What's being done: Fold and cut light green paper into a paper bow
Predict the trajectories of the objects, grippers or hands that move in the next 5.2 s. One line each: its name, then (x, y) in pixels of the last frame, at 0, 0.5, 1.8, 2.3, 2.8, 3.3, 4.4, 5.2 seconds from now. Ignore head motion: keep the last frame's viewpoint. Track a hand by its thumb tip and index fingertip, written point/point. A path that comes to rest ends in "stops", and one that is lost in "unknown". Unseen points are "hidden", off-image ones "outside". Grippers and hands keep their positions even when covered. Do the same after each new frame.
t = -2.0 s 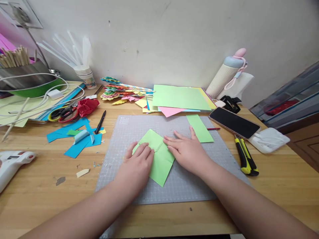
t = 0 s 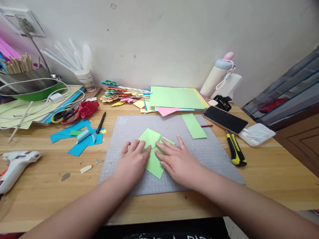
yellow and black utility knife: (235, 149) (235, 149) (249, 155) (195, 166) (196, 163) (196, 153) (190, 162) (190, 183)
left hand: (147, 154)/(150, 150) (148, 152)/(152, 150) (152, 157)/(155, 150) (154, 161)/(156, 152) (161, 176)/(163, 156) (155, 175)/(160, 155) (150, 151)/(154, 145) (148, 152)/(154, 148)
right hand: (162, 161)/(154, 154) (181, 164)/(169, 157) (244, 163)/(244, 160) (199, 166)/(191, 164) (198, 161)/(198, 166) (207, 153)/(196, 153) (199, 169)/(189, 159) (200, 191)/(188, 179)

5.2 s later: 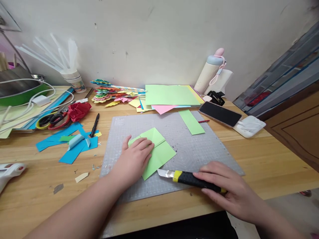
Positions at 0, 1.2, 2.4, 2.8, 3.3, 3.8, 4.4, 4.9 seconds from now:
yellow and black utility knife: (194, 180) (194, 151) (190, 150) (191, 153) (189, 154) (190, 155) (188, 151) (188, 150)
left hand: (149, 152)/(155, 148) (153, 157)/(158, 148) (152, 153)/(161, 147) (152, 154)/(161, 147) (152, 154)/(160, 144) (152, 154)/(159, 144) (153, 154)/(157, 141) (153, 155)/(157, 141)
right hand: (205, 187)/(193, 176) (197, 147)/(191, 142) (195, 158)/(187, 146) (195, 159)/(188, 149) (194, 161)/(186, 151) (192, 162)/(185, 152) (193, 155)/(184, 146) (192, 155)/(182, 145)

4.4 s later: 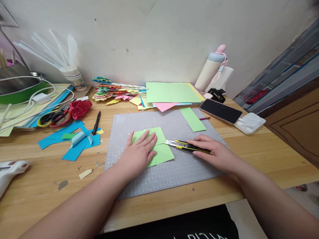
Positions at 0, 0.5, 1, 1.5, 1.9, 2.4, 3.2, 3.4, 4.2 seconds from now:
yellow and black utility knife: (190, 147) (190, 146) (188, 147) (186, 151) (185, 152) (185, 160) (184, 158) (184, 151) (182, 154)
left hand: (155, 151)/(159, 139) (155, 152)/(159, 138) (157, 148)/(159, 142) (160, 152)/(159, 142) (160, 152)/(159, 141) (160, 155)/(159, 140) (161, 167)/(154, 144) (166, 160)/(154, 144) (149, 149)/(153, 147)
right hand: (195, 152)/(185, 142) (194, 151)/(183, 142) (191, 152)/(182, 142) (190, 156)/(181, 146) (189, 159)/(179, 147) (187, 167)/(178, 155) (188, 164)/(180, 151) (187, 158)/(179, 145) (188, 160)/(179, 149)

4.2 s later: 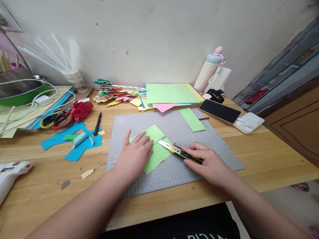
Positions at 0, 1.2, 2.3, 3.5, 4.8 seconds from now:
yellow and black utility knife: (183, 153) (185, 150) (183, 148) (188, 153) (193, 170)
left hand: (150, 149)/(154, 147) (150, 149)/(154, 149) (150, 149)/(154, 149) (156, 156)/(155, 147) (158, 150)/(154, 149)
right hand: (188, 159)/(180, 148) (192, 153)/(181, 145) (190, 152)/(180, 144) (194, 160)/(187, 148) (203, 174)/(188, 168)

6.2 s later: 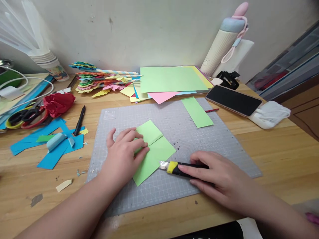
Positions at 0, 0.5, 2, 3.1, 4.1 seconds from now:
folded light green paper: (150, 150) (149, 158) (147, 160) (148, 166) (151, 174)
yellow and black utility knife: (185, 170) (185, 189) (179, 172) (178, 168) (204, 177)
left hand: (145, 147)/(146, 151) (148, 164)/(146, 159) (145, 155)/(144, 161) (144, 154)/(146, 159) (146, 150)/(140, 148)
right hand: (197, 178)/(179, 171) (198, 198)/(179, 188) (193, 181)/(175, 172) (191, 175)/(174, 168) (223, 188)/(203, 173)

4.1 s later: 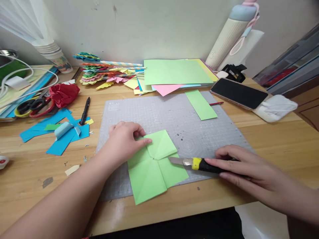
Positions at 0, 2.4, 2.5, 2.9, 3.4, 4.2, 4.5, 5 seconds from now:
folded light green paper: (155, 161) (139, 140) (139, 140) (139, 140) (139, 140) (143, 142) stops
yellow and black utility knife: (207, 165) (223, 148) (224, 147) (224, 147) (211, 166) (214, 162) (211, 167) (207, 162)
right hand: (226, 175)/(206, 161) (231, 148)/(217, 130) (232, 148)/(218, 130) (231, 149)/(218, 131) (213, 165)/(200, 148) (216, 159)/(201, 144) (212, 166)/(199, 149) (209, 156)/(192, 143)

